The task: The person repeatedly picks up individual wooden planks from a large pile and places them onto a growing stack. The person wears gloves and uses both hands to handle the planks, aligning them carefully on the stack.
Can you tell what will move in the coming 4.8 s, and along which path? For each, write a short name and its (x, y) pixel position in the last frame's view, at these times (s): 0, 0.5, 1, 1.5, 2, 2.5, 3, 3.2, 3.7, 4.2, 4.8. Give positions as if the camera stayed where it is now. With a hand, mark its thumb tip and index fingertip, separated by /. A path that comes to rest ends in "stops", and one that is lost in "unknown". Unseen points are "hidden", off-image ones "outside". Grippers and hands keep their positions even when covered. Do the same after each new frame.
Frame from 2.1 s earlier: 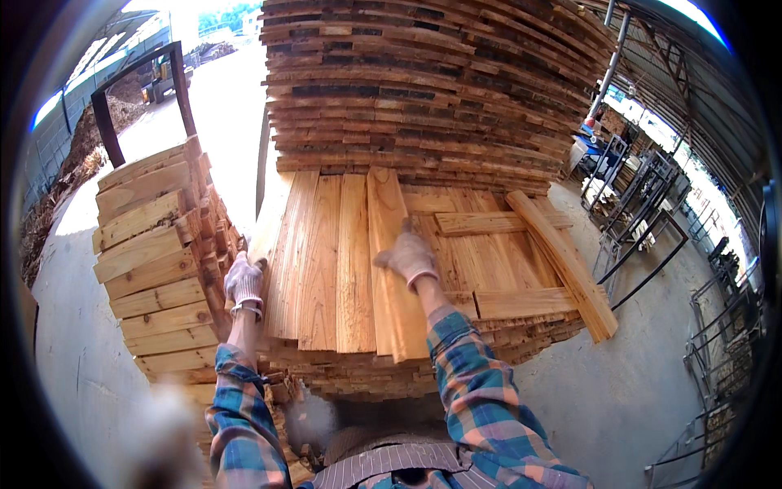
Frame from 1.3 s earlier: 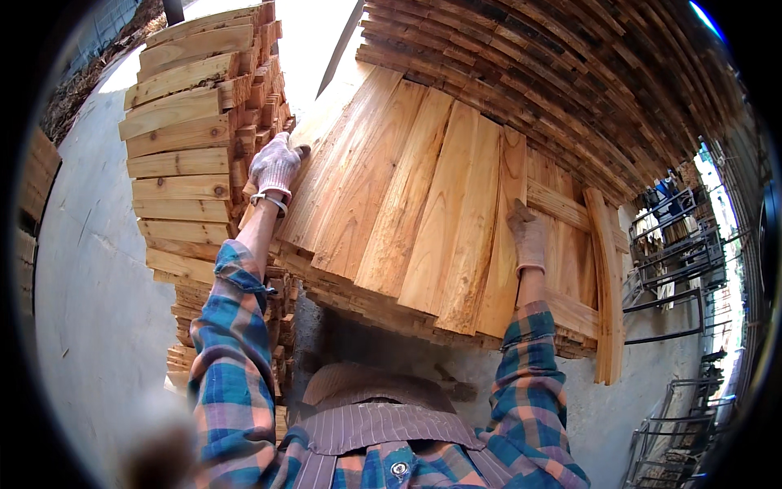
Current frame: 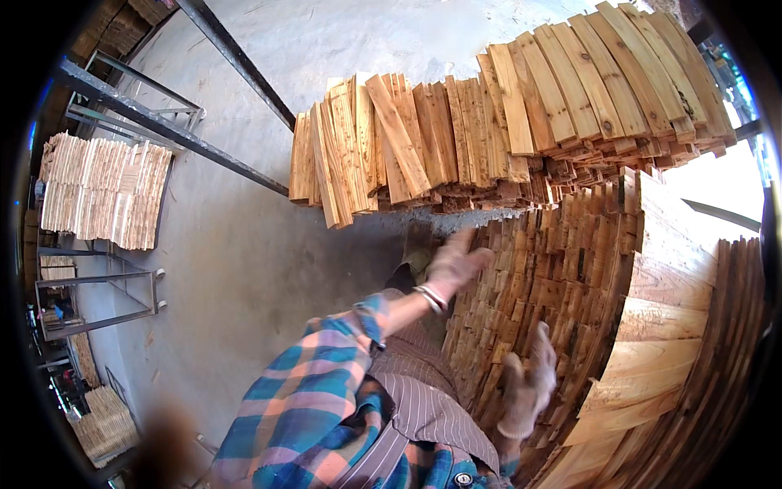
bundle of reddish wooden planks: (398, 134) (398, 134) (385, 137) (385, 137) (393, 145) (390, 145) (399, 140) (404, 154) (447, 195) (602, 260) (579, 261)
pinkish plank with a dark knot: hidden hidden hidden hidden hidden hidden hidden hidden hidden (613, 235) (640, 324)
left hand: (496, 257)/(472, 228) (384, 221)/(380, 228) (382, 215)/(398, 223) (330, 212)/(338, 216) (361, 224)/(374, 233) (386, 217)/(383, 215) (398, 231)/(402, 232) (395, 256)/(397, 259) (396, 213)/(410, 214) (620, 226)/(643, 255) (582, 236)/(592, 232)
right hand: (512, 351)/(542, 328) (445, 223)/(455, 217) (406, 214)/(417, 203) (412, 206)/(417, 202) (415, 212)/(422, 205) (392, 197)/(408, 191) (399, 216)/(427, 197) (410, 247)/(435, 227) (406, 299)/(444, 273) (568, 383)/(603, 332) (582, 414)/(616, 399)

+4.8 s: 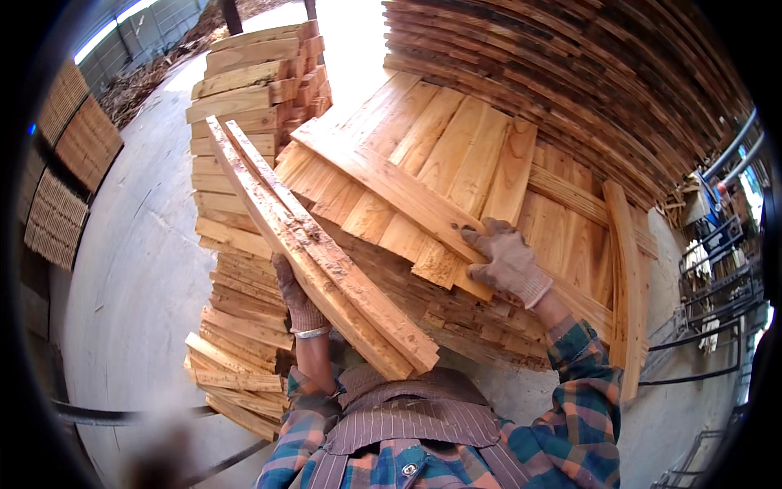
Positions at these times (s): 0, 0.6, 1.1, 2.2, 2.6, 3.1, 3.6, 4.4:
small bunch of orange-brown planks: (628, 281) (628, 281) (628, 281) (628, 281) (628, 281) (628, 281) (628, 281) (615, 254)
bundle of reddish wooden planks: (312, 257) (267, 260) (363, 156) (359, 167) (360, 184) (345, 174) (320, 149) (362, 152)
pinkish plank with a dark knot: (397, 192) (390, 208) (390, 216) stops
tan wooden plank: hidden hidden hidden (368, 161) (376, 172) (447, 126) (440, 101) (456, 103)
left hand: (269, 265)/(286, 243) (234, 268)/(244, 256) (328, 133)/(337, 132) (362, 125)/(346, 120) (350, 123)/(359, 136) (344, 130)/(341, 119) (311, 138)/(308, 129) (331, 119)/(335, 113)
right hand: (471, 272)/(470, 226) (458, 269)/(455, 229) (595, 282)/(624, 251) (588, 263)/(613, 221) (346, 160)/(392, 119) (447, 140)/(455, 107) (459, 125)/(451, 102) (607, 289)/(636, 258)

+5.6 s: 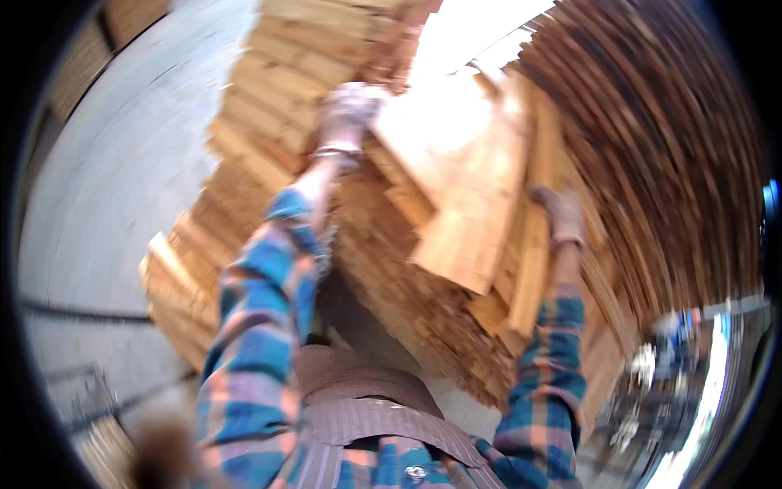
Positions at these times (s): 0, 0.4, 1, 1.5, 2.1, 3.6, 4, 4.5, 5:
pale knotty wooden plank: hidden (188, 299) (188, 299) (185, 302) (186, 311) (186, 311) (192, 315) (194, 363) (192, 347)
left hand: (372, 101)/(371, 102) (348, 171)/(316, 166) (248, 344)/(261, 347) (220, 367)/(221, 350) (240, 352)/(249, 343) (188, 357)/(178, 365) (223, 344)/(198, 343) (213, 363)/(213, 369) (228, 346)/(230, 346)
right hand: (534, 190)/(543, 205) (533, 254)/(549, 217) (306, 319)/(311, 312) (306, 318)/(307, 310) (306, 320)/(308, 313) (239, 346)/(239, 340) (294, 317)/(294, 311) (298, 299)/(300, 298) (266, 303)/(266, 308)

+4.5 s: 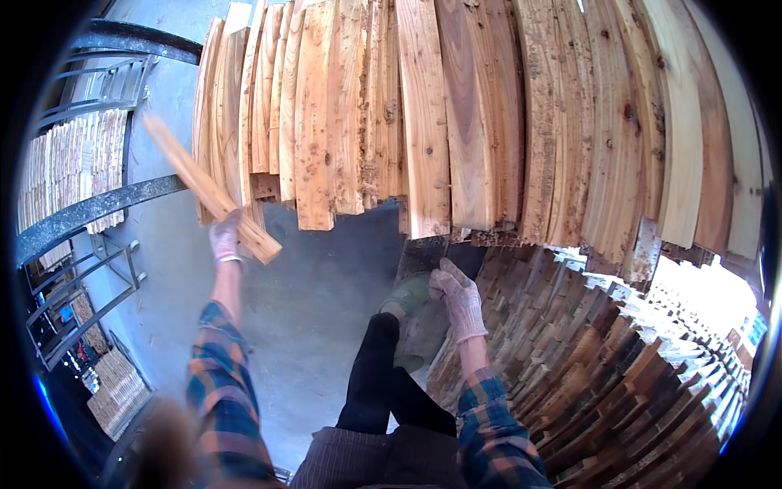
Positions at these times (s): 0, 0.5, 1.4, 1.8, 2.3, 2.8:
pale knotty wooden plank: (210, 189) (220, 173) (220, 173) (220, 173) (220, 173) hidden
bundle of rough yellowish planks: (338, 110) (338, 110) (324, 102) (351, 131) (347, 405) hidden
left hand: (236, 214)/(232, 213) (276, 225)/(282, 216) (281, 198)/(288, 192) (311, 259)/(311, 248) (335, 321)/(346, 306) outside/(240, 478)
right hand: (441, 276)/(441, 265) (396, 238)/(388, 236) (335, 188)/(346, 173) (365, 233)/(404, 185) (364, 375)/(380, 304) unknown

